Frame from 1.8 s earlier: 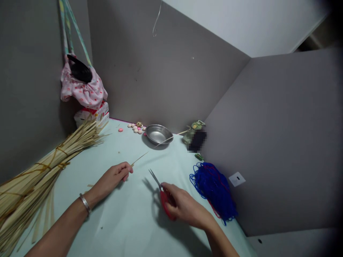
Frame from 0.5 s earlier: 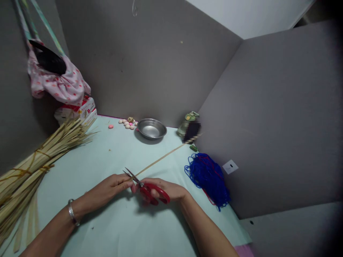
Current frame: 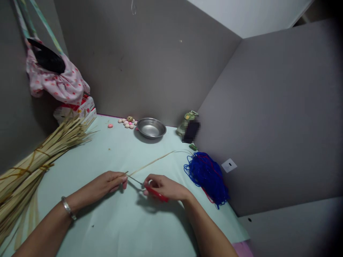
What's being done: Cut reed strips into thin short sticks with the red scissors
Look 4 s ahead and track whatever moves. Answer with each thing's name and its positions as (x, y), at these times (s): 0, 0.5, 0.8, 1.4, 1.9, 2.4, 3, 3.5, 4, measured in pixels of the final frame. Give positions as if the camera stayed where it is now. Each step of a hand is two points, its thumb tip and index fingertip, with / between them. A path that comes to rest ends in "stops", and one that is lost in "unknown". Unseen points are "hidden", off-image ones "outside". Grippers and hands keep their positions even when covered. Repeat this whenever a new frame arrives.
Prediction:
red-handled scissors: (150, 190) (149, 208) (149, 208) (149, 208) (149, 208) (149, 208) (149, 208) (149, 208) (148, 198)
bunch of short reed sticks: (122, 176) (95, 175) (106, 178) (120, 188) (123, 190) (125, 191) (125, 190) (123, 191) (113, 182)
long thin reed strip: (153, 162) (151, 163) (153, 167) (136, 163) (138, 161) (140, 161) (140, 161) (135, 162) (125, 155)
left hand: (129, 177)/(125, 190) (96, 151)/(101, 150) (111, 158)/(115, 155) (130, 168)/(137, 164) (132, 169)/(141, 164) (133, 169)/(141, 163) (133, 169)/(142, 163) (134, 169)/(141, 165) (125, 161)/(130, 164)
right hand: (143, 194)/(144, 191) (156, 178)/(152, 178) (151, 167)/(149, 170) (131, 186)/(125, 183) (132, 182)/(128, 180) (133, 180)/(129, 177) (133, 180)/(128, 177) (132, 180)/(126, 176) (153, 213)/(153, 194)

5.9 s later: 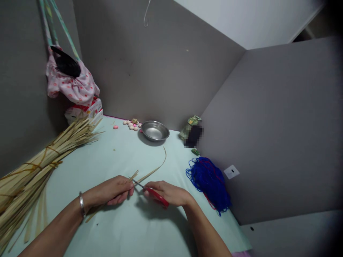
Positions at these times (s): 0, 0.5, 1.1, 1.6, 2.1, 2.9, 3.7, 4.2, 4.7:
red-handled scissors: (152, 193) (143, 196) (137, 205) (138, 209) (144, 214) (144, 214) (148, 200) (150, 180) (145, 179)
bunch of short reed sticks: (113, 196) (112, 194) (113, 195) (106, 189) (108, 177) (107, 174) (113, 174) (114, 174) (116, 178)
long thin reed strip: (150, 173) (148, 173) (151, 177) (155, 145) (160, 144) (118, 190) (90, 205) (97, 202) (99, 200)
left hand: (137, 182)/(132, 197) (134, 184)/(127, 199) (135, 191)/(125, 203) (129, 177)/(125, 190) (120, 156)/(123, 163) (120, 157)/(123, 160) (128, 161)/(129, 167) (131, 164)/(131, 168) (134, 171)/(130, 176)
right hand: (143, 194)/(147, 200) (138, 194)/(140, 200) (135, 201)/(140, 209) (146, 215)/(145, 205) (153, 161)/(154, 158) (123, 190)/(128, 192) (160, 212)/(152, 199) (151, 191)/(141, 175) (143, 176)/(135, 180)

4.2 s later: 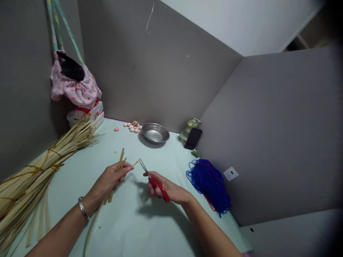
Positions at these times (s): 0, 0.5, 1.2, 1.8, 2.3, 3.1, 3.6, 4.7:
bunch of short reed sticks: (116, 176) (118, 180) (119, 174) (124, 175) (126, 174) (133, 179) (135, 180) (138, 181)
long thin reed strip: (102, 204) (104, 202) (127, 207) (127, 213) (136, 212) (141, 207) (145, 207) (147, 205)
left hand: (133, 166)/(132, 170) (136, 173)/(132, 178) (130, 161)/(130, 167) (133, 164)/(133, 171) (132, 162)/(138, 168) (137, 168)/(146, 166) (128, 161)/(132, 159) (133, 165)/(133, 167)
right hand: (154, 193)/(143, 178) (146, 178)/(137, 182) (146, 185)/(144, 185) (123, 206)/(126, 209) (130, 197)/(134, 196) (133, 188)/(132, 198) (135, 190)/(134, 197) (138, 187)/(137, 194)

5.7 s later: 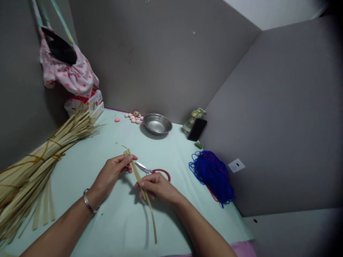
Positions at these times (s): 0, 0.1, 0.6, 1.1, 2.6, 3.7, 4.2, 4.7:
red-handled scissors: (154, 173) (154, 173) (154, 173) (154, 176) (157, 176) (159, 184) stops
bunch of short reed sticks: (137, 173) (136, 174) (140, 172) (128, 156) (131, 162) (144, 171) (141, 172) (131, 174)
long thin reed strip: (146, 196) (144, 190) (159, 186) (138, 147) hidden hidden hidden hidden
left hand: (134, 156)/(137, 158) (131, 154)/(134, 156) (139, 178)/(157, 171) (131, 157)/(136, 159) (137, 160)/(136, 165) (149, 170)/(146, 176) (148, 168)/(146, 172) (143, 163)/(140, 165)
right hand: (139, 183)/(133, 190) (139, 184)/(134, 194) (151, 181)/(151, 189) (155, 188)/(154, 179) (154, 172)/(145, 176) (151, 171)/(151, 168) (155, 167)/(155, 168) (162, 162)/(163, 158)

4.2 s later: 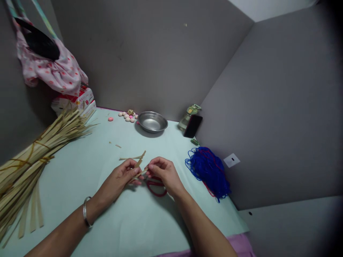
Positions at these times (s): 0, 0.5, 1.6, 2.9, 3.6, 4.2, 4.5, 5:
bunch of short reed sticks: (134, 171) (124, 174) (133, 181) (114, 169) (129, 179) (131, 186) (148, 183) (148, 185)
left hand: (142, 167)/(140, 171) (136, 162)/(134, 164) (143, 169)/(142, 173) (125, 155)/(121, 161) (137, 162)/(140, 168) (141, 168)/(145, 172) (142, 169)/(142, 170) (146, 172)/(143, 182)
right hand: (148, 166)/(150, 167) (156, 160)/(157, 156) (144, 167)/(147, 169) (150, 168)/(153, 172) (145, 168)/(139, 167) (159, 155)/(160, 161) (157, 157)/(155, 160) (143, 170)/(146, 172)

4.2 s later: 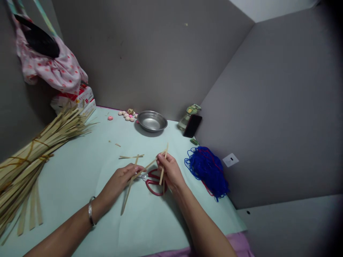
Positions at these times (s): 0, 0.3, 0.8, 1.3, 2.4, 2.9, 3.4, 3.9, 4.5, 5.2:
bunch of short reed sticks: (130, 184) (147, 182) (147, 184) (149, 182) (145, 184) (142, 186) (144, 182) (151, 174) (147, 174) (138, 184)
left hand: (140, 167)/(144, 171) (142, 168)/(141, 169) (145, 171)/(142, 180) (138, 164)/(136, 173) (146, 175)/(142, 181) (140, 166)/(137, 175) (137, 163)/(135, 169) (144, 170)/(142, 180) (148, 177)/(144, 179) (153, 180)/(149, 186)
right hand: (158, 154)/(159, 160) (156, 156)/(154, 159) (142, 168)/(145, 171) (145, 166)/(148, 168) (147, 164)/(148, 170) (141, 173)/(146, 181) (153, 161)/(150, 161) (153, 165)/(150, 160) (145, 169)/(142, 166) (155, 153)/(150, 157)

